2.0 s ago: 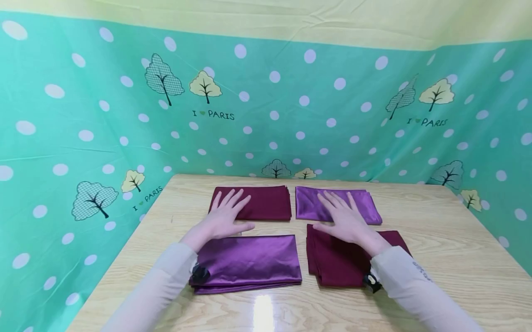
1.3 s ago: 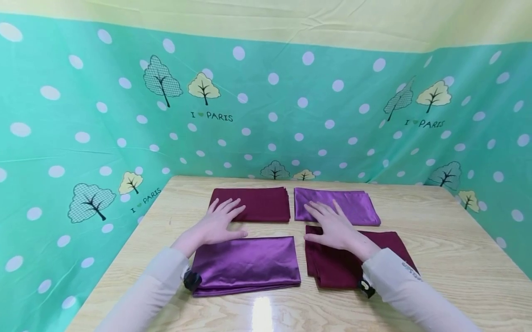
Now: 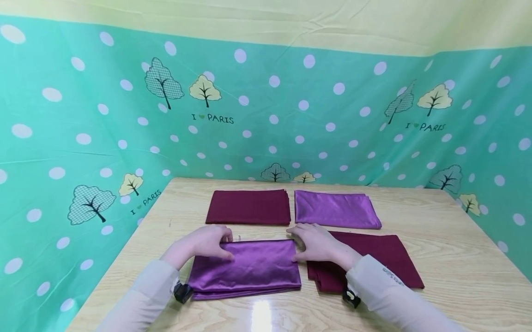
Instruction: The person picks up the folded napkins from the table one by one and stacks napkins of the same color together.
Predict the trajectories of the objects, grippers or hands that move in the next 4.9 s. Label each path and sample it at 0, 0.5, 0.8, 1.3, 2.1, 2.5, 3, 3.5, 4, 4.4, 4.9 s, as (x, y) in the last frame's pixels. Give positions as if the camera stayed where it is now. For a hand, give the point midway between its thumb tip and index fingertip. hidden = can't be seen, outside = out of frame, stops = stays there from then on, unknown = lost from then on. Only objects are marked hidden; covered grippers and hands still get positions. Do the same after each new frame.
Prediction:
shiny purple folded napkin: (246, 269) (246, 268) (246, 268) (246, 268) (249, 266) (253, 257) (258, 244) (262, 227) (269, 215) (274, 212) (286, 207)
left hand: (228, 254) (218, 257) (217, 258) (215, 260) (211, 251) (215, 244) (221, 229) (223, 216) (228, 205) (234, 201) (247, 195)
right hand: (286, 247) (284, 251) (283, 251) (284, 253) (286, 241) (290, 232) (296, 221) (301, 209) (308, 199) (316, 196) (328, 190)

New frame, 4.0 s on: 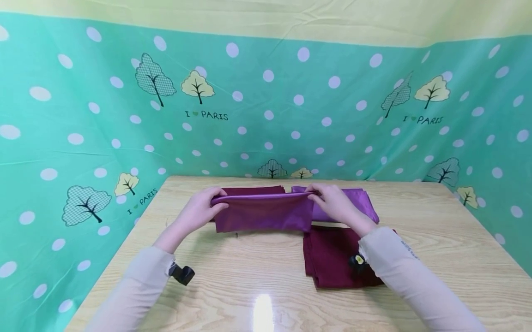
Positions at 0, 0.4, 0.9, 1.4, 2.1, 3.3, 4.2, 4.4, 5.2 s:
shiny purple folded napkin: (264, 213) (270, 210) (282, 204) (295, 202) (313, 203) (333, 197) stops
left hand: (224, 203) (230, 199) (243, 193) (254, 192) (270, 191) (287, 181) stops
right hand: (304, 196) (312, 193) (325, 187) (338, 185) (356, 185) (375, 178) (373, 182) (372, 181) (372, 177)

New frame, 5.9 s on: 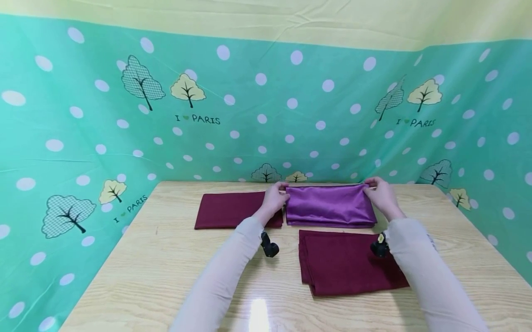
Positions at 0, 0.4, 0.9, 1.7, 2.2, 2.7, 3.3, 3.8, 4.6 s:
burgundy folded napkin: (353, 262) (353, 262) (353, 262) (353, 262) (353, 262) (356, 261) (356, 262) (354, 261) (341, 271)
left hand: (287, 190) (286, 191) (286, 194) (286, 207) (299, 226) (310, 244) (310, 243) (310, 237) (300, 245)
right hand: (364, 184) (363, 188) (367, 198) (379, 210) (378, 230) (377, 241) (378, 242) (379, 242) (364, 244)

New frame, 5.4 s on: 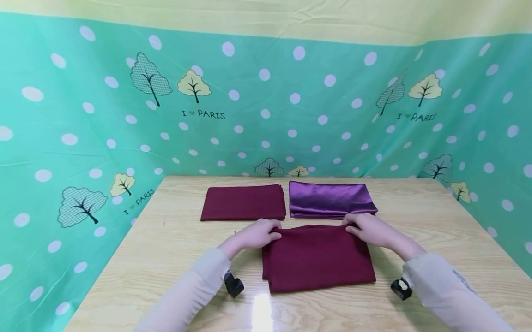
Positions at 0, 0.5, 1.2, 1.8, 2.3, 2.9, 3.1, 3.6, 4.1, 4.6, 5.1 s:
burgundy folded napkin: (318, 257) (299, 256) (277, 248) (265, 239) (260, 229) (253, 211) (248, 205) (244, 198) stops
left hand: (278, 237) (260, 233) (237, 228) (226, 220) (220, 211) (214, 194) (212, 187) (208, 178) (209, 177) (212, 178) (215, 181)
right hand: (343, 230) (327, 230) (304, 219) (292, 210) (288, 203) (279, 187) (276, 183) (272, 178) (272, 175) (272, 177) (273, 181)

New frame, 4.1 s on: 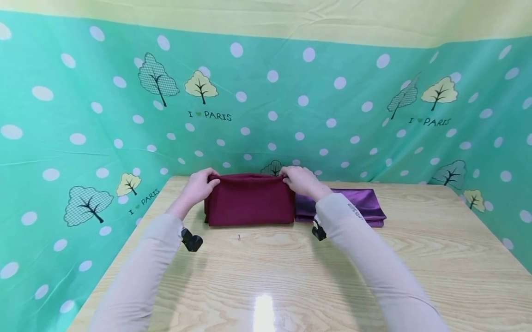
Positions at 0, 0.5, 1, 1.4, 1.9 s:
left hand: (215, 179) (217, 180) (220, 183) (221, 186) (221, 189)
right hand: (278, 178) (278, 180) (279, 184) (280, 187) (281, 190)

